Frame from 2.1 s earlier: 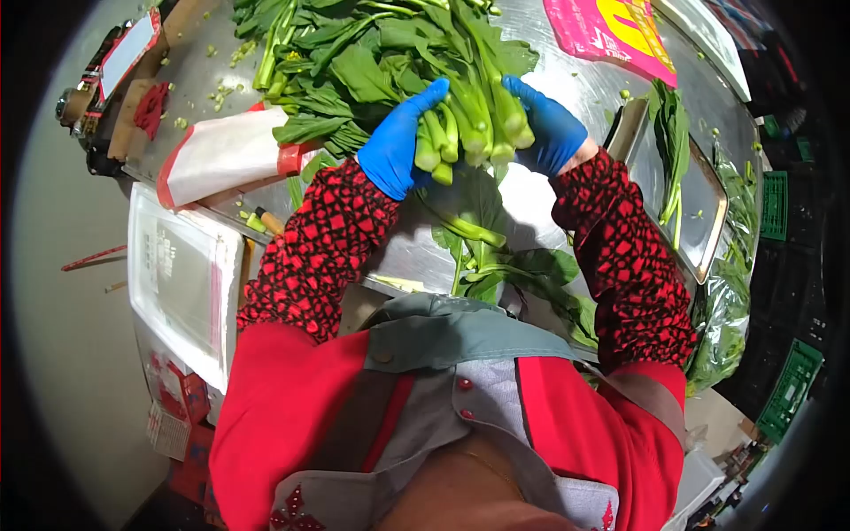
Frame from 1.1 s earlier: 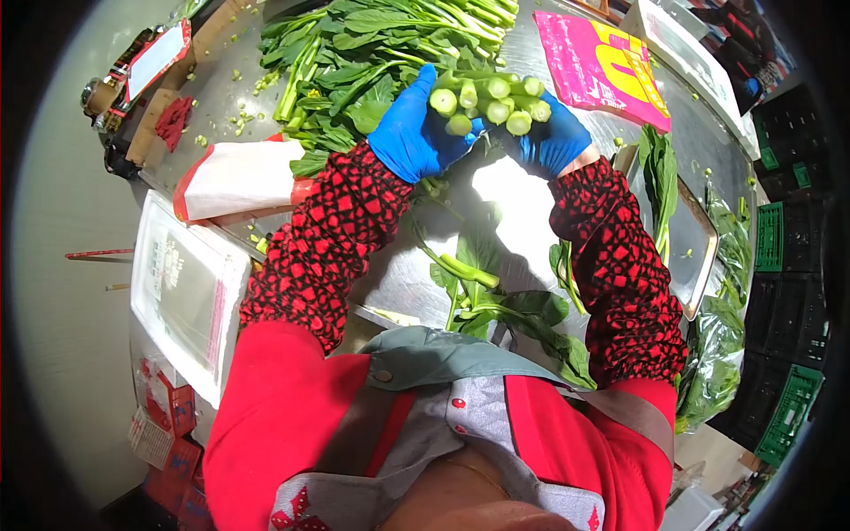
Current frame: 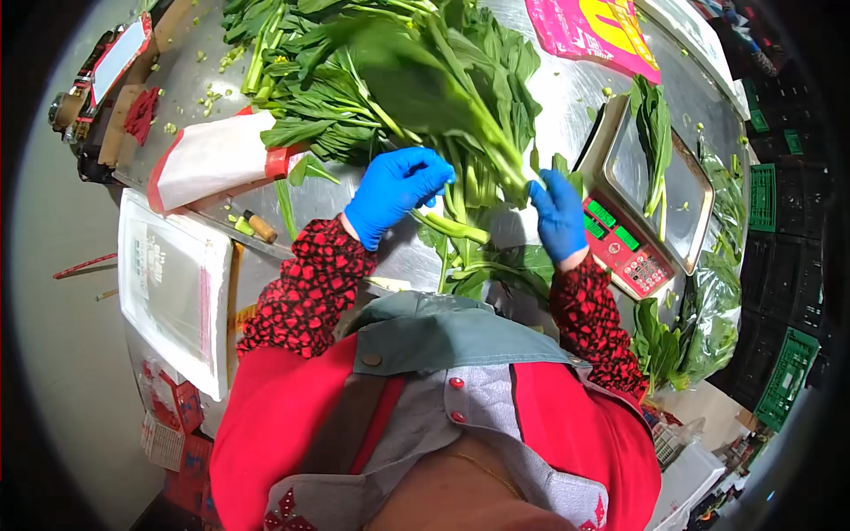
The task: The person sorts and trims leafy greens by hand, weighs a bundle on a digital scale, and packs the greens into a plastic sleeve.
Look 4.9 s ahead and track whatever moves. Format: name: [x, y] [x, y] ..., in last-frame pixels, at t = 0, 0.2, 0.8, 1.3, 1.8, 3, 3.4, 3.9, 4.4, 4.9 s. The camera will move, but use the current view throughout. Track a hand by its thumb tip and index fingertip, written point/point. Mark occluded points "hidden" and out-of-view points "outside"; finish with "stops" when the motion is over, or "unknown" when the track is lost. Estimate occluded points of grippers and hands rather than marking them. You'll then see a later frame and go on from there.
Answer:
small bunch of choy sum: [458, 100] [418, 126] [403, 121] [364, 144] [311, 151] [263, 161] [341, 157] [374, 166] [383, 179] [369, 166]
broad green leaf with stalk: hidden hidden hidden hidden hidden [519, 302] [547, 292] [579, 281] stops
left hand: [448, 173]/[449, 176] [441, 141]/[443, 148] [411, 146]/[412, 135] [415, 152]/[408, 144] [379, 159]/[369, 157] [299, 154]/[308, 131] [371, 171]/[390, 166] [406, 184]/[420, 184] [430, 198]/[434, 185] [412, 191]/[412, 181]
right hand: [531, 191]/[534, 177] [501, 208]/[492, 193] [462, 181]/[449, 172] [458, 175]/[461, 162] [440, 175]/[449, 132] [650, 275]/[626, 262] [536, 207]/[545, 178] [515, 215]/[510, 211] [445, 235]/[456, 218] [431, 305]/[449, 289]

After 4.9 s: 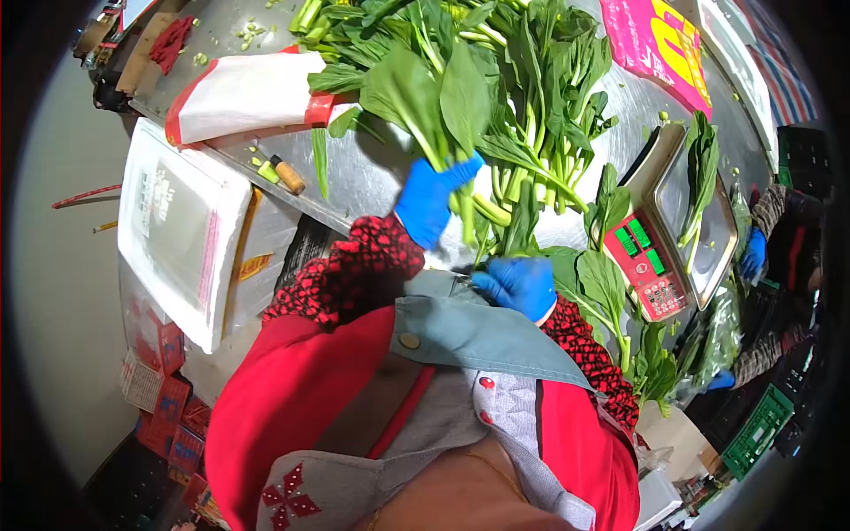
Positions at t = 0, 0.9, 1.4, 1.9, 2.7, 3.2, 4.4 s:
small bunch of choy sum: [436, 133] [329, 95] [441, 151] [344, 111] [370, 114] [389, 129] [396, 117]
small green leaf: hidden [427, 219] [457, 227] [457, 227] [457, 227] [457, 227] hidden
left hand: [479, 170]/[477, 160] [368, 108]/[377, 96] [489, 195]/[485, 180] [364, 111]/[367, 96] [404, 123]/[403, 113] [434, 145]/[431, 137] [414, 106]/[434, 106]
right hand: [473, 293]/[492, 278] [480, 248]/[482, 239] [514, 207]/[527, 192] [533, 200]/[542, 191] [526, 207]/[541, 195] [599, 179]/[592, 168] [568, 155]/[566, 159]

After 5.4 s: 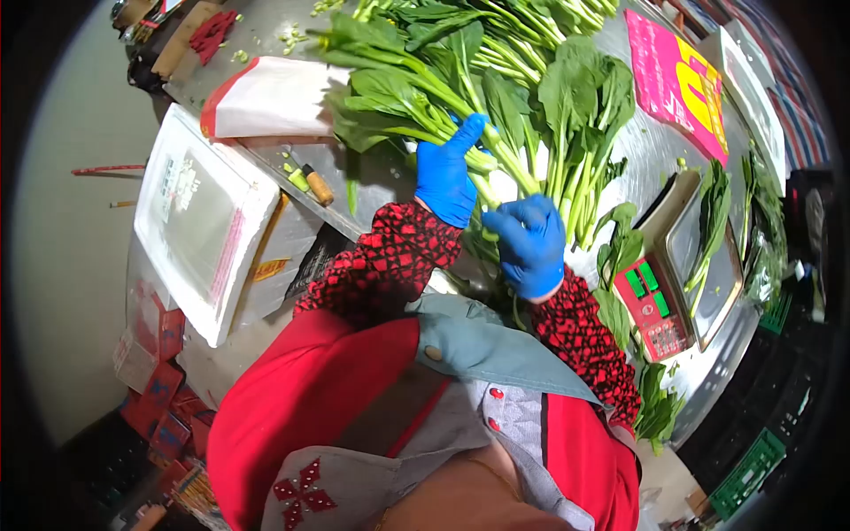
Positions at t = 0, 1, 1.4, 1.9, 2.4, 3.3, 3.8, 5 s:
small bunch of choy sum: [425, 106] [562, 190] [614, 181] [668, 228] [638, 207] [719, 261] stops
bunch of thick-stemmed choy sum: hidden hidden hidden hidden hidden hidden [470, 80] [460, 144]
left hand: [476, 119]/[475, 113] [503, 166]/[499, 155] [535, 219]/[560, 175] [538, 253]/[541, 217] [581, 250]/[591, 227] [494, 174]/[495, 173] [483, 109]/[486, 113] [496, 143]/[504, 141]
right hand: [494, 236]/[488, 219] [538, 256]/[516, 243] [572, 181]/[556, 170] [695, 219]/[678, 193] [645, 203]/[624, 169] [567, 217]/[576, 191] [571, 230]/[574, 215] [532, 195]/[533, 196]

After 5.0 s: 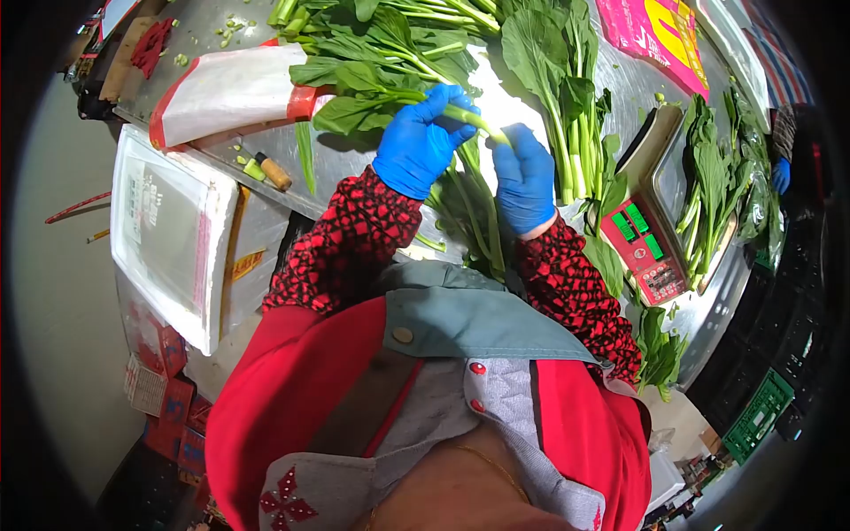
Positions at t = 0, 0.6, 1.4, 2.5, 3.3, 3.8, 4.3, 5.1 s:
bunch of thick-stemmed choy sum: [405, 101] [346, 100] [441, 123] [411, 114] [433, 114] [412, 84] [402, 88] [419, 110]
long-stalked green leaf: hidden hidden hidden hidden [518, 63] [524, 88] [546, 118] hidden
left hand: [446, 93]/[456, 90] [379, 100]/[398, 79] [463, 131]/[479, 139] [438, 126]/[454, 118] [472, 144]/[470, 137] [411, 80]/[438, 78] [428, 119]/[441, 91] [442, 117]/[452, 117]
right hand: [494, 144]/[496, 146] [497, 256]/[509, 235] [505, 151]/[476, 166] [556, 185]/[568, 170] [488, 196]/[498, 187] [500, 200]/[499, 193] [563, 184]/[581, 176] [588, 131]/[550, 128]

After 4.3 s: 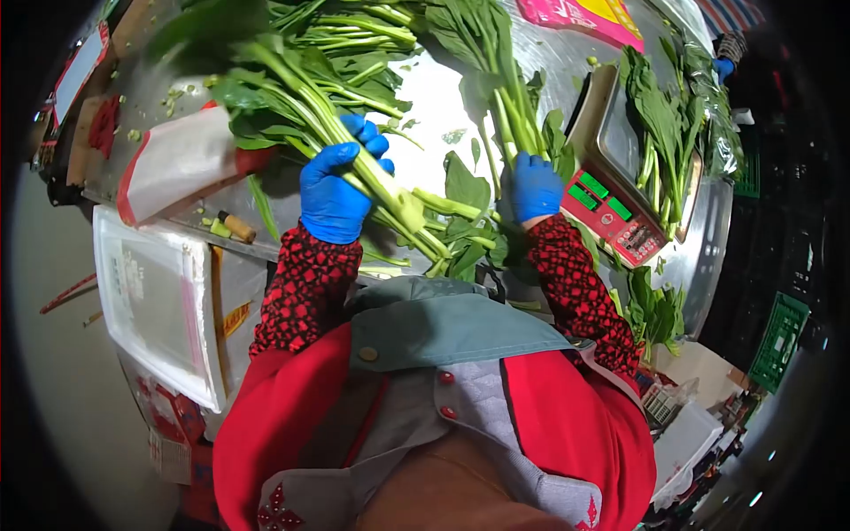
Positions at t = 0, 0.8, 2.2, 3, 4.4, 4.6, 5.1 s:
bunch of thick-stemmed choy sum: [319, 126] [343, 141] [347, 132] [359, 132] [263, 134] [318, 132] [328, 121]
left hand: [348, 148]/[356, 117] [365, 142]/[377, 138] [379, 171]/[395, 141] [401, 139]/[402, 133] [314, 157]/[314, 122] [356, 150]/[354, 127] [370, 140]/[370, 126]
right hand: [510, 172]/[526, 160] [509, 114]/[469, 123] [513, 172]/[526, 157] [451, 184]/[457, 178] [456, 128]/[460, 120] [505, 100]/[470, 114] [432, 161]/[449, 161]

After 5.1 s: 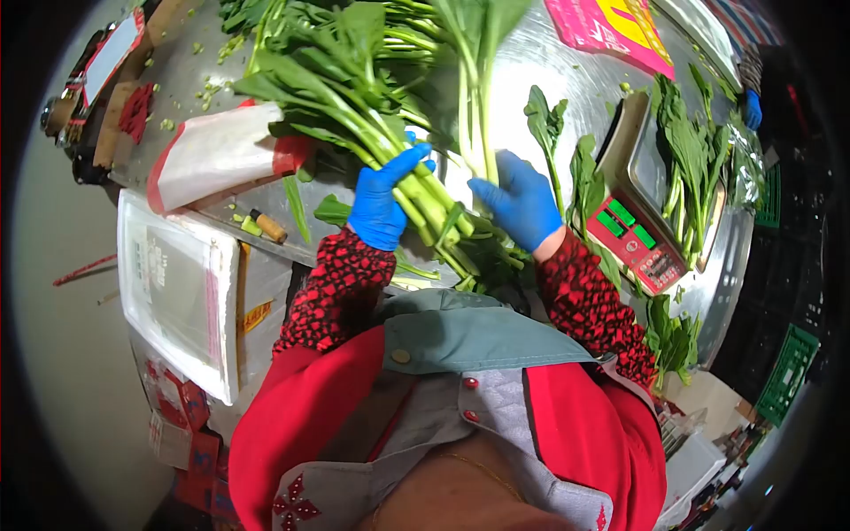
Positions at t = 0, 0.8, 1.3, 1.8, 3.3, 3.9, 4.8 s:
bunch of thick-stemmed choy sum: [372, 133] [353, 125] [337, 103] [369, 111] [388, 102] [495, 162] [477, 148]
left hand: [413, 155]/[412, 141] [330, 123]/[356, 118] [304, 94]/[350, 101] [390, 109]/[402, 103] [440, 159]/[441, 124] [494, 193]/[498, 188] [447, 133]/[405, 108]
right hand: [473, 181]/[488, 182] [515, 152]/[517, 143] [468, 183]/[477, 131] [465, 187]/[452, 167] [434, 207]/[463, 144] [507, 219]/[475, 199] [472, 218]/[465, 192]

